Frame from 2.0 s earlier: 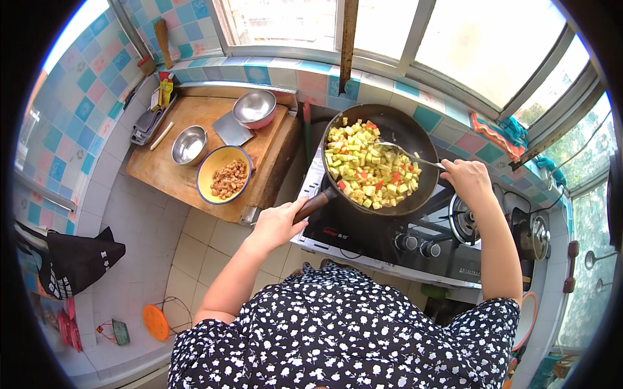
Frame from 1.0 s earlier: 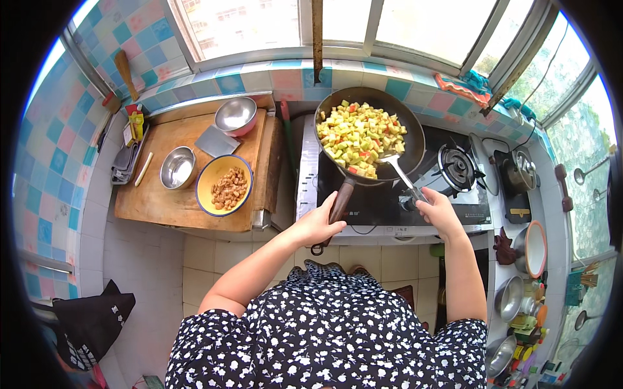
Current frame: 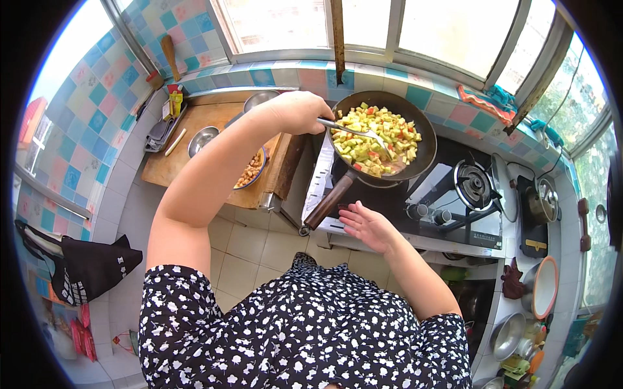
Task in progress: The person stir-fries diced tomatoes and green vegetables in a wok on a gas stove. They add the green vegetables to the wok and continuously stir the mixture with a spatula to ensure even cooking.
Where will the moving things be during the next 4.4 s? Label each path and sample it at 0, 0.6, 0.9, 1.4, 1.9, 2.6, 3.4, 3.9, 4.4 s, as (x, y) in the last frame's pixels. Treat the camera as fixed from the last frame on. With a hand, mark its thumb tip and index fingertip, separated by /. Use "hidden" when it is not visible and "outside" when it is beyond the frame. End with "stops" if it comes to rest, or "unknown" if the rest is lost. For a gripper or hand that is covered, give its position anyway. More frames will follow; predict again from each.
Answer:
metal spatula: (356, 132) (339, 127) (356, 128) (352, 127) (368, 104) (344, 115) (377, 89) (393, 125) (338, 142)
left hand: (318, 128)/(328, 119) (315, 109)/(320, 106) (334, 120)/(336, 115) (335, 112)/(334, 106) (350, 99)/(340, 93) (299, 106)/(311, 99) (354, 87)/(354, 81) (359, 107)/(374, 105) (307, 128)/(320, 123)
right hand: (359, 200)/(346, 206) (383, 220)/(385, 221) (378, 230)/(398, 220) (397, 238)/(413, 217) (399, 239)/(415, 216) (405, 241)/(420, 219) stops

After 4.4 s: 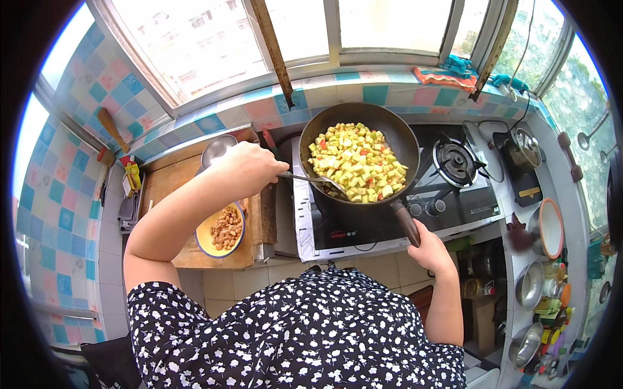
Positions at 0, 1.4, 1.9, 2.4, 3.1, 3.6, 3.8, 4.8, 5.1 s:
metal spatula: (311, 179) (327, 156) (317, 165) (310, 118) (347, 111) (323, 150) (298, 155) (327, 132) (330, 121)
left hand: (274, 176)/(285, 165) (295, 170)/(300, 151) (287, 176)/(291, 160) (289, 124)/(282, 122) (319, 114)/(318, 103) (272, 141)/(287, 135) (248, 150)/(266, 141) (301, 141)/(300, 132) (294, 118)/(294, 109)

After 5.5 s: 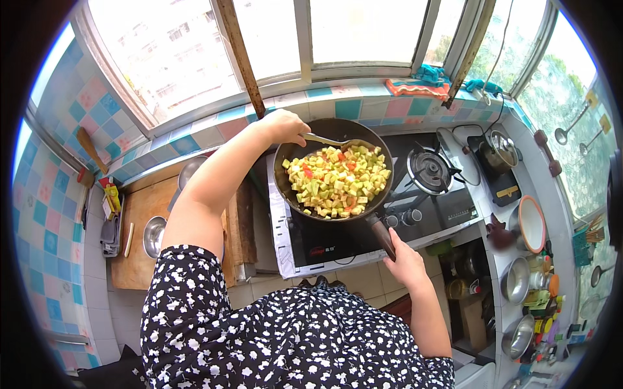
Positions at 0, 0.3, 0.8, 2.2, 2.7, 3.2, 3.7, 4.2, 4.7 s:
metal spatula: (331, 142) (310, 162) (289, 194) (295, 172) (308, 147) (315, 145) (342, 147) (335, 160) (282, 195)
left hand: (302, 146)/(301, 133) (264, 160)/(271, 149) (247, 192)/(263, 180) (260, 177)/(269, 171) (283, 157)/(287, 150) (286, 153)/(292, 145) (310, 152)/(316, 148) (296, 167)/(306, 159) (256, 202)/(258, 183)

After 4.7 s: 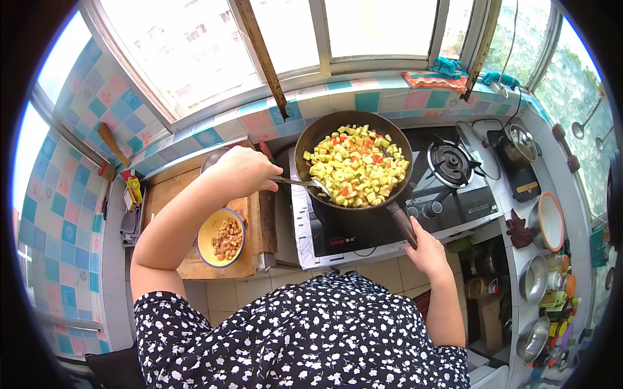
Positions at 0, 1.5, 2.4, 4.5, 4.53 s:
metal spatula: (301, 183) (336, 163) (334, 153) (314, 134) (318, 136)
left hand: (276, 189)/(278, 171) (295, 171)/(312, 152) (310, 166)/(306, 154) (298, 138)/(288, 139) (302, 140)/(293, 140)

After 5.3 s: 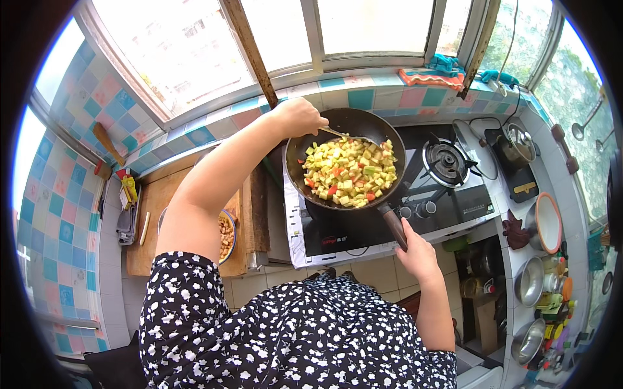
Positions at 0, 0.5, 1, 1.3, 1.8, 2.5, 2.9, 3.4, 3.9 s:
metal spatula: (342, 135) (297, 168) (297, 149) (304, 137) (315, 127) (323, 154) (289, 182) (290, 162) (301, 138)
left hand: (313, 136)/(314, 124) (252, 172)/(263, 156) (267, 155)/(260, 153) (290, 144)/(276, 148) (282, 130)/(284, 120) (275, 154)/(285, 145) (246, 182)/(261, 169) (248, 159)/(262, 151) (269, 139)/(267, 133)

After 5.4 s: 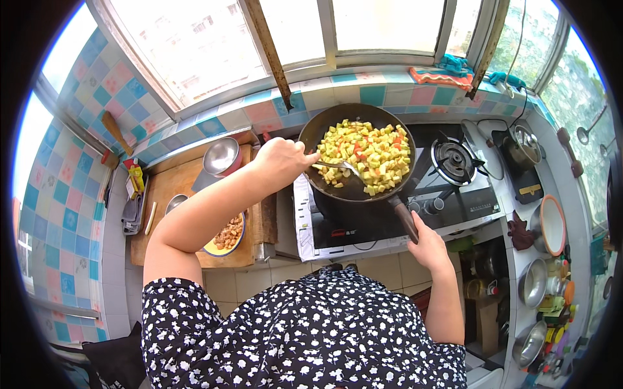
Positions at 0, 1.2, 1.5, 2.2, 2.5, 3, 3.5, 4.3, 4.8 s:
metal spatula: (335, 165) (319, 160) (333, 162) (384, 123) (355, 136) (366, 128) (321, 145) (346, 124) (309, 157)
left hand: (298, 165)/(317, 155) (283, 167)/(289, 151) (303, 168)/(308, 154) (365, 117)/(360, 114) (329, 129)/(327, 126) (351, 131)/(342, 123) (289, 154)/(296, 135) (317, 134)/(316, 125) (275, 170)/(283, 153)

